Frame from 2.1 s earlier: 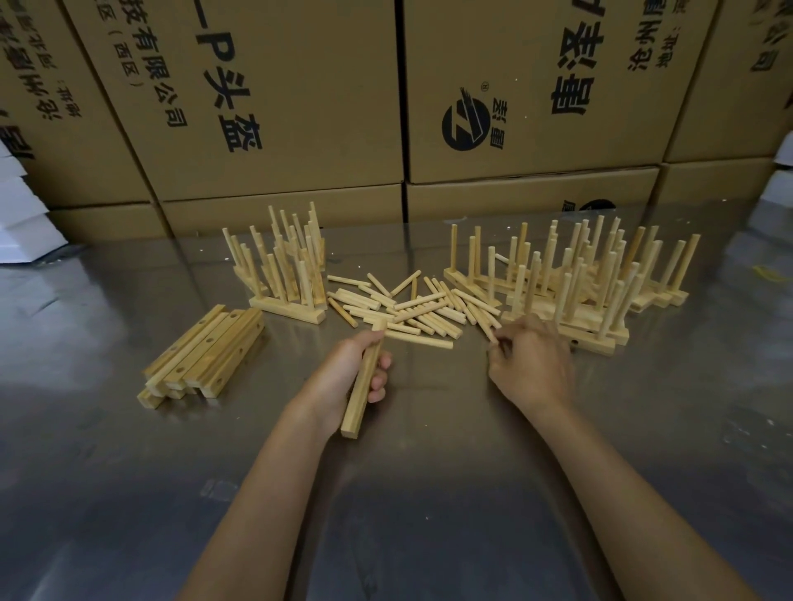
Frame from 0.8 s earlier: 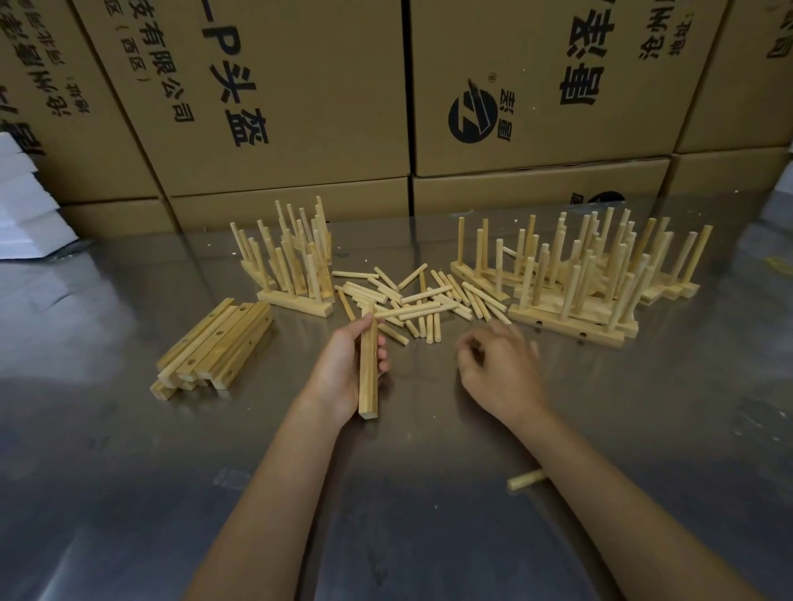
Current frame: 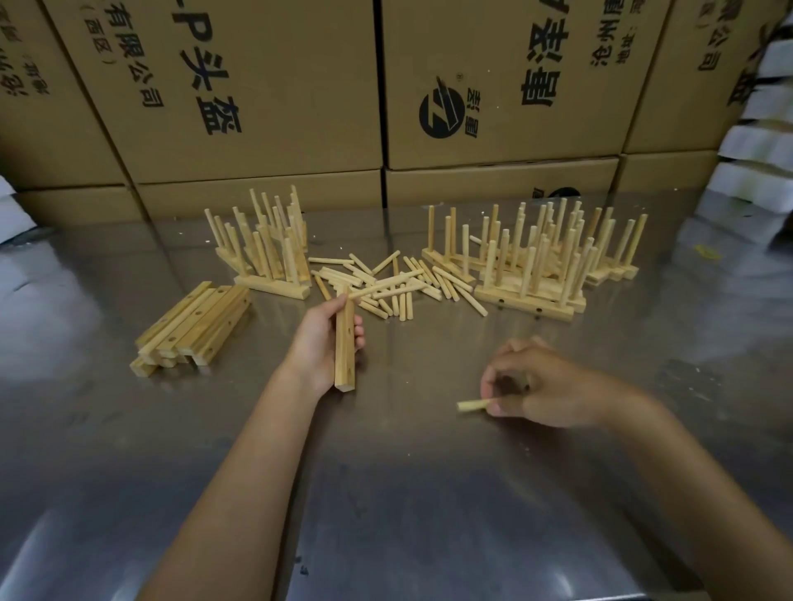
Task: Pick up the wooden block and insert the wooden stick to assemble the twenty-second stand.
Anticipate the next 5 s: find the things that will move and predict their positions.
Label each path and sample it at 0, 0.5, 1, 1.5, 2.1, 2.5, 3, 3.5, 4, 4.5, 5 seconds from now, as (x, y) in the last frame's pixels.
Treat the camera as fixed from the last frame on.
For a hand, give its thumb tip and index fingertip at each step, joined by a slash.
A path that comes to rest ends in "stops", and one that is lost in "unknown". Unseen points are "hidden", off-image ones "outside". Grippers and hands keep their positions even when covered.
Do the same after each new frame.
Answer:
wooden block with holes: (346, 341) (351, 342) (368, 348) (374, 347) (376, 350) (344, 336) (314, 323) (324, 323) (339, 321) (348, 318) (361, 323)
thin wooden stick: (382, 285) (399, 292) (421, 295) (441, 311) (443, 316) (385, 276) (325, 259) (360, 273) (373, 268) (393, 267) (417, 280)
thin wooden stick: (483, 404) (385, 332) (395, 338) (399, 347) (399, 349) (381, 314) (331, 284) (359, 299) (374, 296) (390, 303) (406, 320)
thin wooden stick: hidden hidden hidden hidden hidden hidden (417, 302) (430, 330) (369, 336) (356, 344) (356, 357)
left hand: (349, 298)/(368, 304) (365, 287)/(379, 306) (380, 283)/(398, 307) (399, 284)/(409, 308) (401, 291)/(416, 307) (345, 284)/(359, 291) (303, 299)/(328, 298) (327, 301)/(339, 303) (343, 289)/(355, 298) (356, 279)/(378, 285) (374, 284)/(395, 295)
right hand: (484, 412)/(485, 407) (382, 335)/(365, 326) (394, 338)/(387, 345) (398, 338)/(401, 358) (398, 332)/(401, 366) (405, 301)/(401, 319) (408, 304)/(416, 289) (452, 342)/(455, 342) (383, 339)/(354, 329) (367, 341)/(359, 347) (371, 369)/(372, 372)

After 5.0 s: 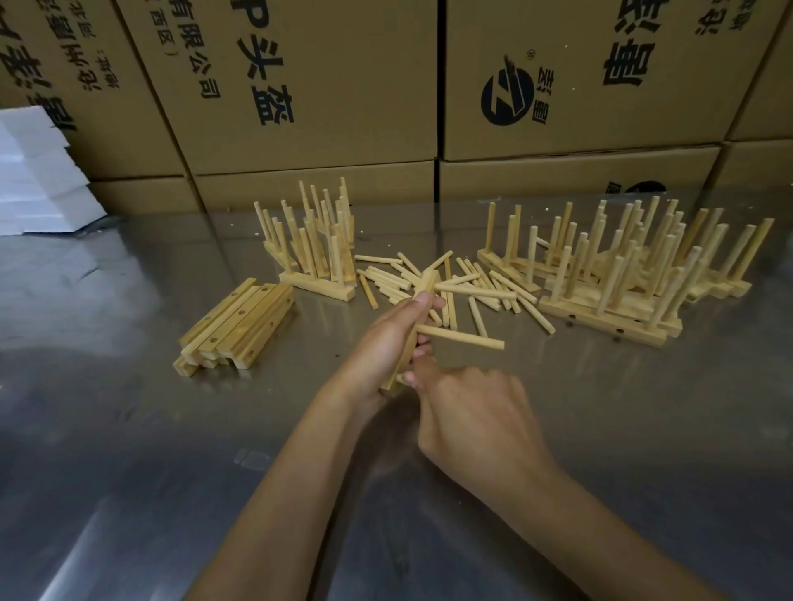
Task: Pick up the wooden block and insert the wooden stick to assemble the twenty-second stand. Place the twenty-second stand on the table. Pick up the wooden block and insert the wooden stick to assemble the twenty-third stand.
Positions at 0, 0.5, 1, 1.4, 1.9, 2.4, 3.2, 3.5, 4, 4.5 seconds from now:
wooden block with holes: (409, 337) (419, 344) (406, 338) (369, 324) (355, 318) (372, 325) (312, 297) (312, 295) (303, 294) (303, 294)
wooden block with holes: hidden hidden hidden hidden hidden (262, 334) (255, 329) (252, 327) (332, 326) (359, 327)
thin wooden stick: (476, 291) (485, 310) (463, 287) (406, 270) (375, 258) (346, 251) (277, 252) (277, 250) hidden hidden
thin wooden stick: (461, 337) (469, 353) (456, 331) (411, 304) (388, 289) (379, 280) (304, 261) (291, 261) hidden hidden
thin wooden stick: (403, 378) (420, 393) (413, 379) (411, 347) (405, 324) (412, 309) (330, 278) (316, 274) hidden hidden
left hand: (426, 294)/(449, 307) (436, 304)/(458, 315) (415, 295)/(443, 307) (362, 291)/(390, 293) (340, 280)/(371, 289) (330, 293)/(365, 293) (292, 303)/(279, 287) (303, 318)/(277, 305) (340, 311)/(333, 291) (358, 322)/(387, 303)
right hand: (419, 394)/(421, 397) (422, 374)/(435, 413) (413, 365)/(414, 377) (450, 315)/(452, 329) (447, 324)/(440, 332) (392, 324)/(399, 335) (331, 307)/(339, 310) (333, 309)/(339, 296) (389, 331)/(374, 326) (444, 333)/(451, 332)

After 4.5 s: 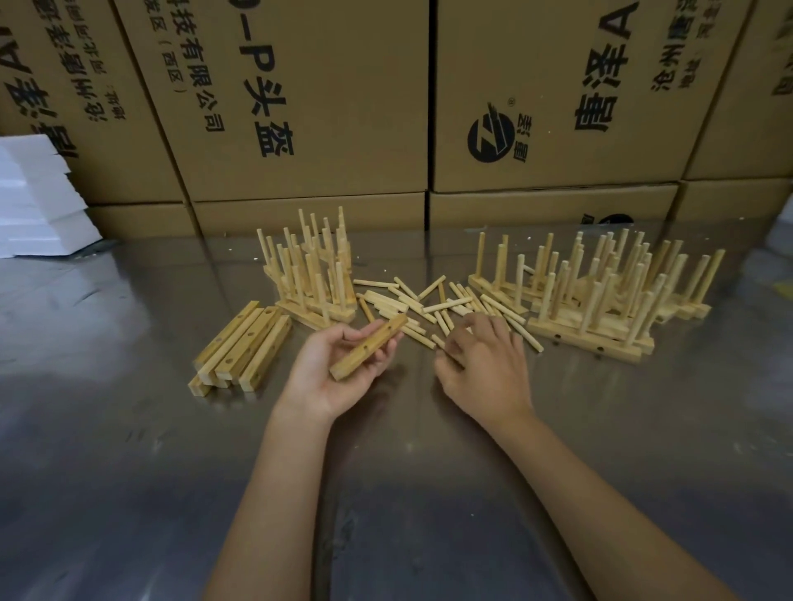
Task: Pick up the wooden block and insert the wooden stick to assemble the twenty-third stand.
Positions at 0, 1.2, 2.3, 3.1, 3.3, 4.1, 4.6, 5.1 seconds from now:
wooden block with holes: (368, 347) (413, 365) (423, 373) (424, 379) (430, 383) (380, 359) (387, 361) (420, 361)
thin wooden stick: (441, 344) (468, 336) (471, 344) (473, 354) (473, 355) (420, 316) (429, 312) (475, 318)
thin wooden stick: hidden hidden hidden (479, 335) (479, 335) (504, 354) (508, 330) (453, 356)
left hand: (366, 343)/(391, 325) (432, 334)/(447, 303) (445, 344)/(460, 310) (455, 353)/(474, 319) (456, 353)/(471, 321) (380, 322)/(385, 317) (388, 325)/(398, 327) (429, 320)/(444, 334)
right hand: (444, 352)/(450, 351) (477, 349)/(471, 349) (482, 351)/(480, 362) (480, 354)/(489, 373) (480, 348)/(469, 376) (500, 362)/(503, 350) (502, 334)/(503, 340) (461, 361)/(449, 355)

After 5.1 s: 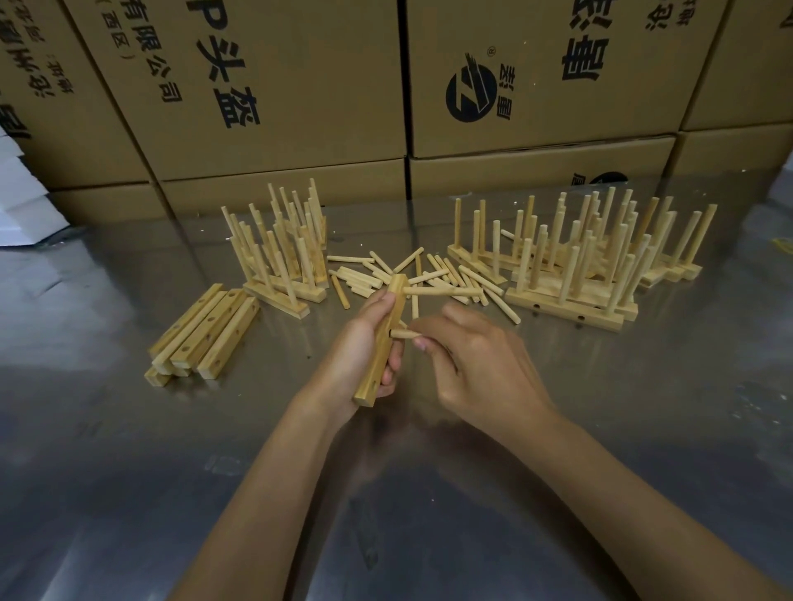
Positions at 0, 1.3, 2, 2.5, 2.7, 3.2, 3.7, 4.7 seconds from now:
wooden block with holes: (382, 341) (404, 352) (411, 346) (338, 336) (343, 337) (361, 341) (376, 343) (360, 333)
thin wooden stick: (442, 291) (468, 314) (473, 304) (345, 259) (355, 260) (383, 268) (410, 280) (358, 261)
thin wooden stick: (413, 335) (420, 351) (435, 351) (355, 293) (367, 294) (390, 308) (414, 324) (383, 290)
thin wooden stick: (459, 329) (459, 329) (459, 329) (464, 336) (457, 324) (377, 370) (382, 384) (409, 328)
left hand: (392, 296)/(411, 310) (414, 304)/(432, 286) (427, 303)/(435, 278) (323, 288)/(348, 295) (323, 291)/(357, 294) (348, 294)/(375, 299) (365, 297)/(388, 300) (334, 293)/(359, 299)
right hand: (423, 339)/(411, 333) (424, 340)/(431, 384) (435, 335)/(420, 357) (459, 336)/(464, 325) (477, 328)/(470, 332) (400, 376)/(373, 366) (391, 378)/(394, 391) (368, 364)/(383, 371)

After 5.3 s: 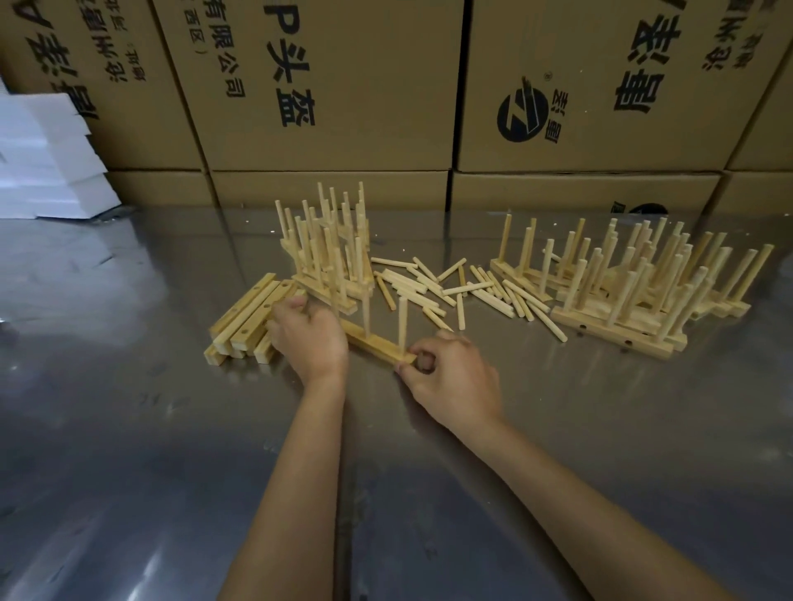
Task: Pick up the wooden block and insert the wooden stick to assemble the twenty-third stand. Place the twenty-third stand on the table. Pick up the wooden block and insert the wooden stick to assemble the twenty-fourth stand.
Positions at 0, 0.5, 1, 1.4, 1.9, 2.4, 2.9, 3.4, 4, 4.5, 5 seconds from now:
wooden block with holes: (369, 342) (328, 296) stops
wooden block with holes: (275, 332) (283, 315) (322, 323) (406, 354) (432, 361) (437, 366) (436, 368) (439, 371) (407, 352) (406, 347) (427, 362)
thin wooden stick: (335, 291) (304, 259) hidden hidden hidden hidden hidden hidden hidden hidden hidden
thin wooden stick: (367, 307) (326, 265) hidden hidden hidden hidden hidden hidden hidden hidden hidden
thin wooden stick: (403, 325) (354, 274) hidden hidden hidden hidden hidden hidden hidden hidden hidden
thin wooden stick: (440, 322) (440, 322) (431, 315) (463, 331) (517, 331) (515, 336) (508, 340) (506, 344) (473, 300) (465, 288) (498, 312)
thin wooden stick: hidden hidden hidden (551, 323) (551, 323) (551, 323) (551, 323) (551, 323) (514, 335) (479, 347) (469, 356)
left hand: (308, 317)/(302, 301) (340, 315)/(307, 303) (334, 334)/(308, 331) (423, 328)/(425, 306) (464, 311)/(474, 306) (471, 318)/(486, 312) (472, 323)/(486, 310) (476, 329)/(488, 311) (417, 300)/(423, 294) (413, 296)/(426, 314) (440, 308)/(449, 321)
right hand: (398, 358)/(406, 357) (353, 303)/(362, 308) (428, 323)/(438, 303) (475, 349)/(471, 340) (500, 337)/(497, 336) (505, 340)/(499, 340) (500, 340)/(493, 359) (501, 341)/(498, 371) (559, 340)/(554, 348) (497, 356)/(489, 353) (471, 359)/(457, 363)

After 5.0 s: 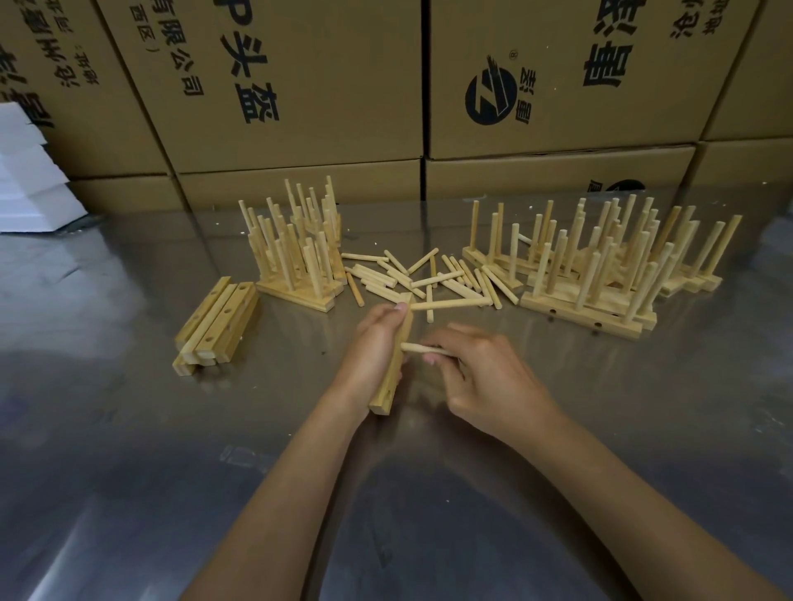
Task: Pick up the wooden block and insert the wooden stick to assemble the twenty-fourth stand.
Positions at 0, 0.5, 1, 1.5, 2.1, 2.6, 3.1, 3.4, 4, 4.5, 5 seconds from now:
wooden block with holes: (394, 358) (399, 365) (386, 347) (395, 357) (406, 367) (404, 353) (358, 324) (359, 324) (373, 325) (392, 327) (397, 320)
thin wooden stick: (450, 304) (458, 314) (425, 277) (446, 293) (467, 314) (449, 294) (376, 261) (384, 264) (409, 267) (434, 272) (442, 263)
thin wooden stick: (430, 349) (422, 355) (452, 325) (437, 349) (440, 357) (446, 332) (381, 284) (391, 286) (411, 295) (434, 307) (441, 303)
thin wooden stick: (430, 306) (430, 306) (430, 306) (430, 306) (430, 306) (430, 306) (429, 300) (448, 329) (419, 348) (407, 361) (439, 357)
left hand: (402, 302)/(412, 314) (408, 308)/(417, 327) (384, 298)/(412, 310) (400, 304)/(418, 312) (417, 310)/(425, 334) (402, 296)/(417, 307) (350, 301)/(367, 300) (354, 302)/(369, 302) (371, 297)/(387, 305) (388, 298)/(405, 303) (393, 290)/(399, 280)
right hand: (431, 354)/(417, 358) (434, 354)/(431, 370) (435, 315)/(443, 320) (433, 349)/(419, 341) (430, 356)/(419, 364) (430, 325)/(435, 319) (432, 313)/(430, 313) (471, 343)/(458, 337) (434, 354)/(426, 355) (427, 363)/(402, 361) (417, 350)/(408, 356)

